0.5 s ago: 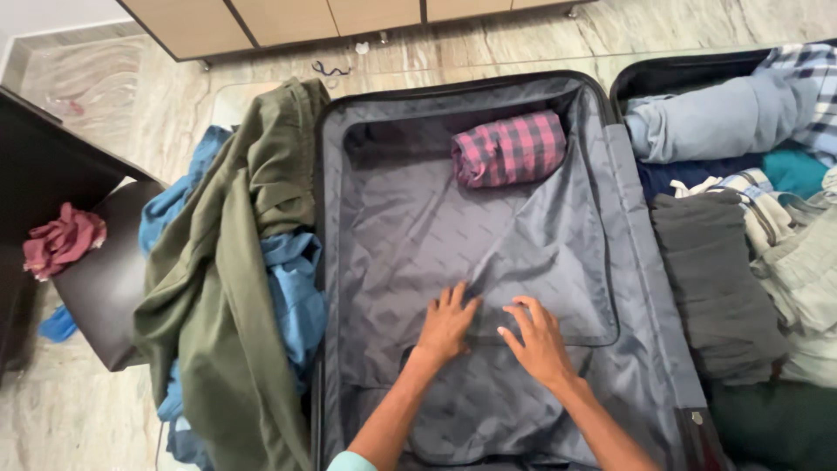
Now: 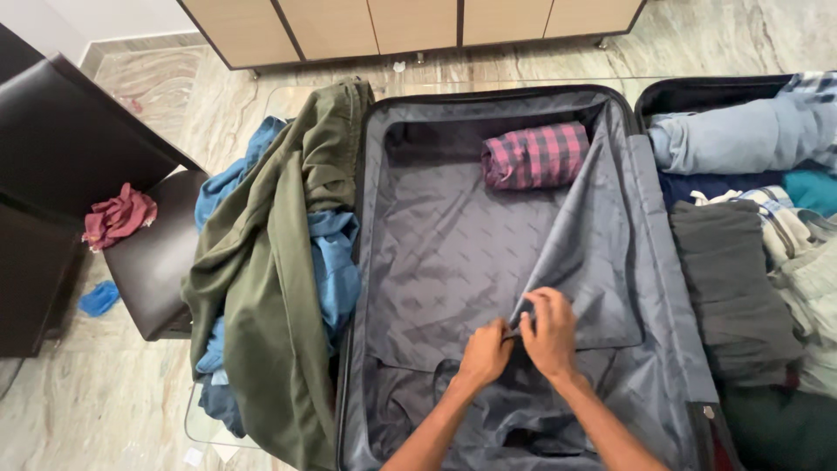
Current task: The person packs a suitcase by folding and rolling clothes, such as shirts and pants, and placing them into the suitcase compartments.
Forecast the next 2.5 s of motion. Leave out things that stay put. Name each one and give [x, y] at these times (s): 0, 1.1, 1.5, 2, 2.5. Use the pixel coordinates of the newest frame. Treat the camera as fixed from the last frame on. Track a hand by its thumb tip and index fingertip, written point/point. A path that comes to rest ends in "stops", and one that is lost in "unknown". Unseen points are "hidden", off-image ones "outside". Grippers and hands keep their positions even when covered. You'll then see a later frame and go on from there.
gray fabric suitcase divider flap: [588, 268] [790, 264] [808, 257] [762, 228] [733, 258]
left hand: [509, 338]/[505, 330] outside [745, 381]/[725, 325] [746, 373]/[742, 309] [551, 334]/[556, 322]
right hand: [526, 312]/[530, 295] [834, 260]/[831, 232] outside [645, 218]/[667, 178] [719, 199]/[732, 181]

